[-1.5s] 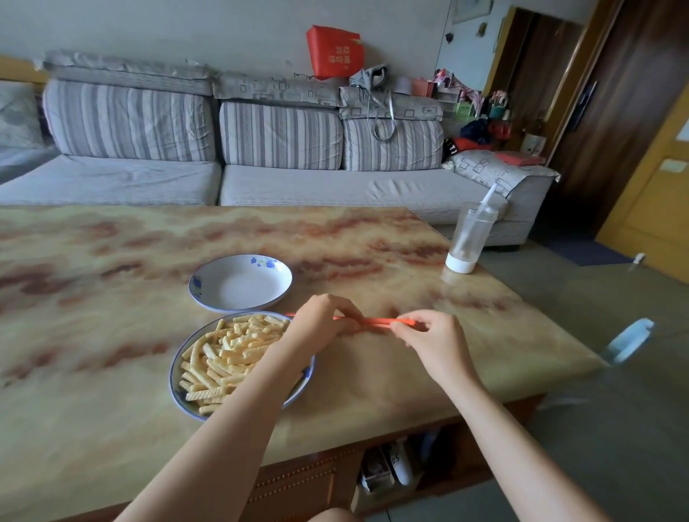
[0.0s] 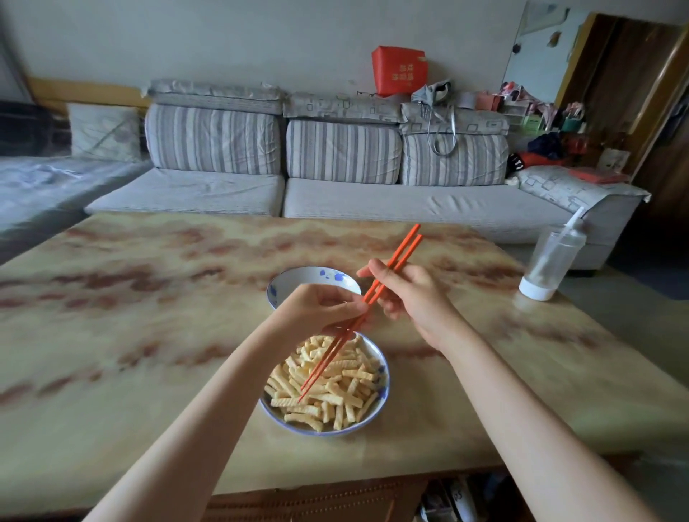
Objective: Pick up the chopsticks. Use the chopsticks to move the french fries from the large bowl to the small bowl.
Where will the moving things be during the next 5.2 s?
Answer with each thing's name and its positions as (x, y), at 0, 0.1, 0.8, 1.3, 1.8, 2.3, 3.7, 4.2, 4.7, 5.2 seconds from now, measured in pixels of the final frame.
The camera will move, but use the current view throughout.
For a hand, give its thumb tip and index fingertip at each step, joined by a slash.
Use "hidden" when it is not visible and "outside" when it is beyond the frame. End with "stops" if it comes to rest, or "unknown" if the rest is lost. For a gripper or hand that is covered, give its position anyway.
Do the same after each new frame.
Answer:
pair of orange chopsticks: (366, 303) (361, 304) (350, 319) (383, 311) (380, 308) (343, 307) (365, 285) (350, 304) (365, 296) (360, 280)
crinkle-cut french fry: hidden hidden hidden hidden hidden (272, 365) (291, 302) stops
crinkle-cut french fry: hidden hidden hidden hidden hidden hidden (275, 354) (276, 353) (280, 329) (295, 303)
left hand: (366, 307)/(369, 308) (361, 313)/(364, 314) (352, 323)/(356, 321) (262, 320)/(270, 310) (264, 351)/(275, 342) (262, 353)/(274, 341) stops
right hand: (372, 260)/(360, 278) (370, 264)/(357, 279) (362, 275)/(356, 299) (400, 278)/(387, 298) (403, 272)/(382, 299) (356, 272)/(344, 300) (385, 253)/(366, 279) (362, 272)/(347, 300) (386, 270)/(367, 290) (375, 262)/(356, 277)

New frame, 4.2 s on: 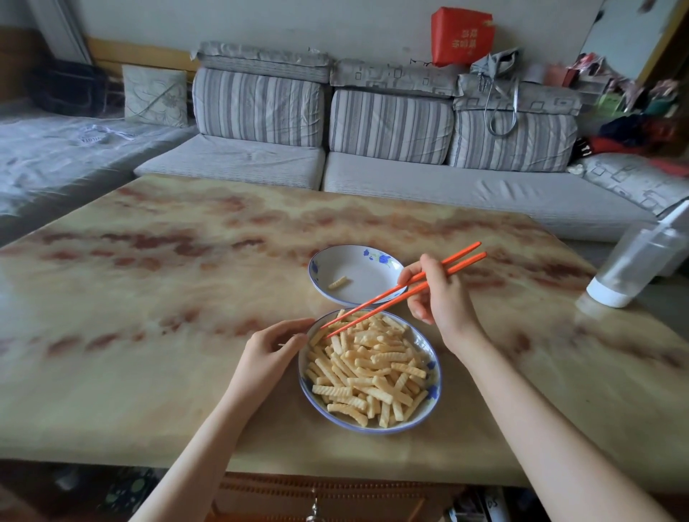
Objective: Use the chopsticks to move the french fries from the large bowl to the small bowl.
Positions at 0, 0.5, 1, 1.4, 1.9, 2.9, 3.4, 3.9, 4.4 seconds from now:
pair of orange chopsticks: (405, 291) (422, 283) (415, 265) (431, 262) (412, 281) (426, 269) (430, 288) (413, 297) (439, 265)
crinkle-cut french fry: (319, 335) (326, 310) (342, 283) (343, 293) stops
crinkle-cut french fry: hidden (340, 317) (340, 317) (340, 317) (341, 320) (343, 287) stops
crinkle-cut french fry: hidden hidden hidden hidden hidden (333, 342) (333, 342) (327, 340) (351, 276)
right hand: (422, 257)/(401, 287) (449, 256)/(427, 278) (435, 247)/(412, 262) (455, 235)/(432, 257) (423, 244)/(406, 279) (447, 250)/(424, 266) (449, 253)/(429, 282) (427, 262)/(409, 295) (465, 248)/(442, 263)

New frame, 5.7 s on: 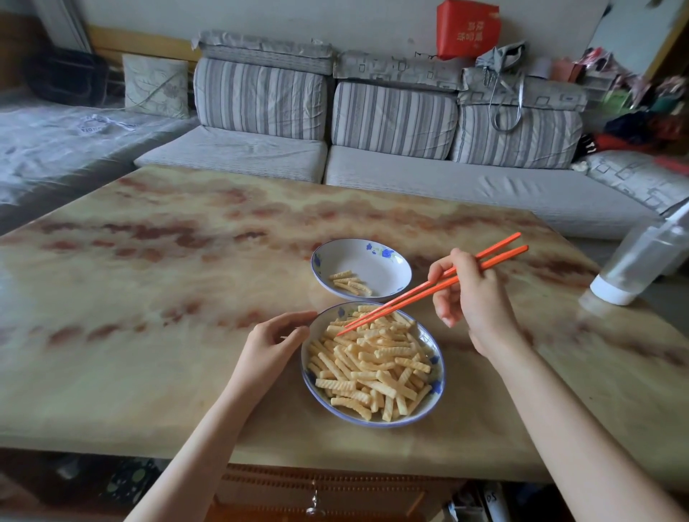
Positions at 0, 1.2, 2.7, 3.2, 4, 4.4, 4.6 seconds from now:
pair of orange chopsticks: (433, 287) (460, 275) (472, 272) (489, 290) (456, 262) (462, 275) (454, 283)
crinkle-cut french fry: hidden hidden hidden (398, 324) (364, 281) stops
right hand: (453, 252)/(431, 281) (480, 246)/(454, 272) (493, 242)/(468, 268) (509, 261)/(484, 288) (479, 241)/(454, 259) (481, 244)/(455, 273) (470, 252)/(447, 280)

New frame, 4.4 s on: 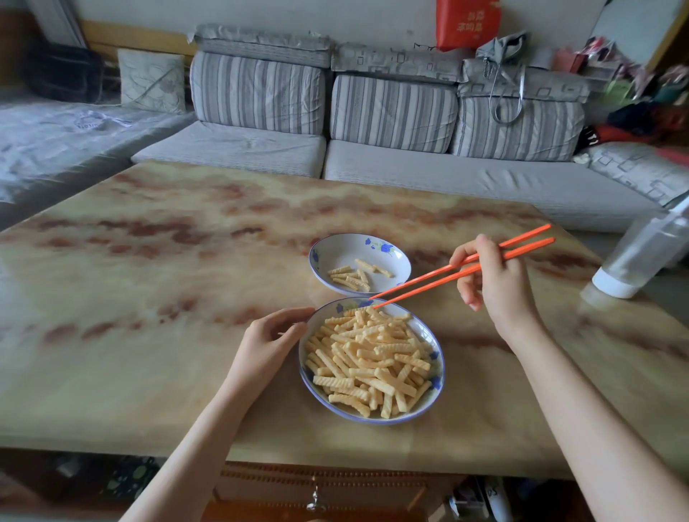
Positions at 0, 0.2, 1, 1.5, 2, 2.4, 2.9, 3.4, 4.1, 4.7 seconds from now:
pair of orange chopsticks: (462, 269) (454, 277) (450, 253) (494, 268) (491, 281) (485, 267) (435, 236) (460, 257) (473, 283) (451, 247)
crinkle-cut french fry: hidden (374, 313) (369, 267) (370, 268) (370, 268) (370, 268) hidden hidden hidden hidden
crinkle-cut french fry: hidden hidden hidden hidden (398, 321) (379, 291) (364, 253) (370, 257) (370, 257) hidden
crinkle-cut french fry: hidden hidden hidden hidden hidden hidden hidden hidden (376, 306) (367, 252)
right hand: (481, 237)/(454, 267) (470, 245)/(447, 274) (470, 231)/(443, 251) (516, 235)/(488, 262) (509, 251)/(483, 279) (509, 239)/(481, 262) (454, 216)/(428, 234) (483, 235)/(458, 253) (495, 258)/(473, 276) (472, 239)/(450, 244)

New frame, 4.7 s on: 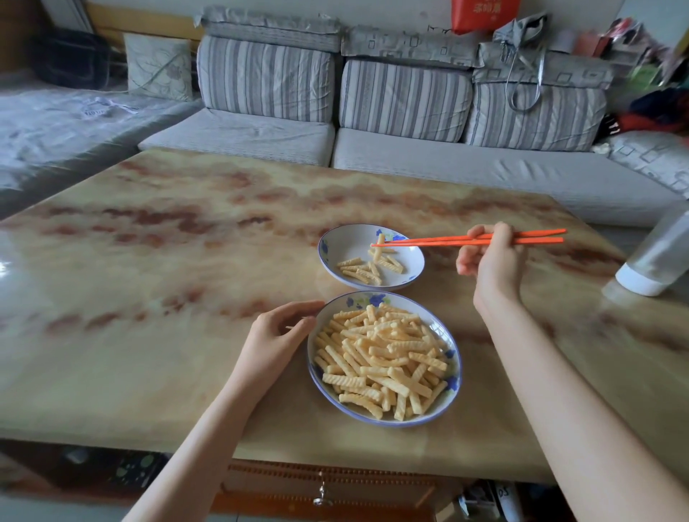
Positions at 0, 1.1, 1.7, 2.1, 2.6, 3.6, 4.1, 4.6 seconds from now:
pair of orange chopsticks: (469, 240) (457, 270) (457, 249) (439, 234) (465, 257) (466, 245) (463, 245) (485, 271)
crinkle-cut french fry: (379, 244) (354, 251) (354, 251) (354, 251) (354, 251) (354, 251) hidden hidden
crinkle-cut french fry: hidden (346, 315) (361, 255) (365, 249) (365, 249) hidden hidden hidden
right hand: (493, 231)/(469, 236) (478, 236)/(454, 264) (486, 232)/(463, 246) (460, 215)/(435, 232) (487, 223)/(462, 251) (491, 227)/(467, 242) (487, 230)/(460, 244) (510, 236)/(483, 265)

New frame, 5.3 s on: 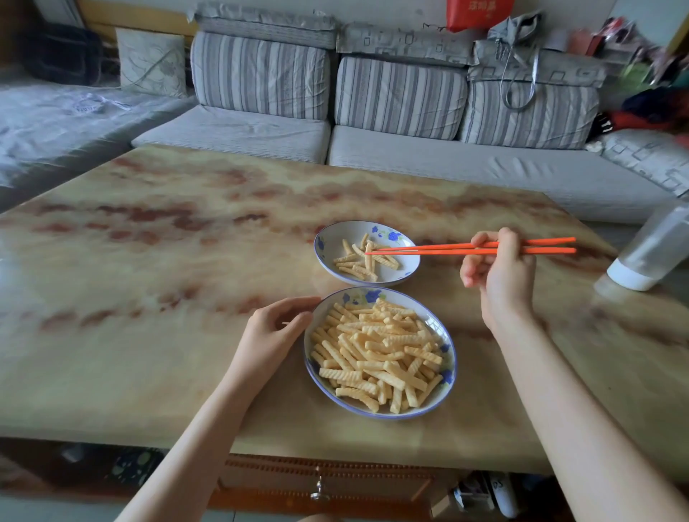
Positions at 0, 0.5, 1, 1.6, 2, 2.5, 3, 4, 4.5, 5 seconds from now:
pair of orange chopsticks: (469, 249) (464, 246) (502, 263) (504, 266) (466, 242) (456, 249) (488, 270) (479, 270) (479, 262) (469, 254)
crinkle-cut french fry: hidden hidden (385, 306) (387, 291) (372, 250) hidden hidden hidden hidden hidden
crinkle-cut french fry: hidden hidden hidden hidden hidden hidden (379, 305) (374, 293) (373, 263) (377, 256)
right hand: (498, 235)/(476, 247) (486, 227)/(460, 244) (522, 230)/(497, 257) (531, 234)/(504, 259) (490, 227)/(466, 238) (481, 228)/(455, 245) (509, 239)/(481, 266) (505, 243)/(478, 264) (510, 247)/(484, 257) (494, 242)/(466, 251)

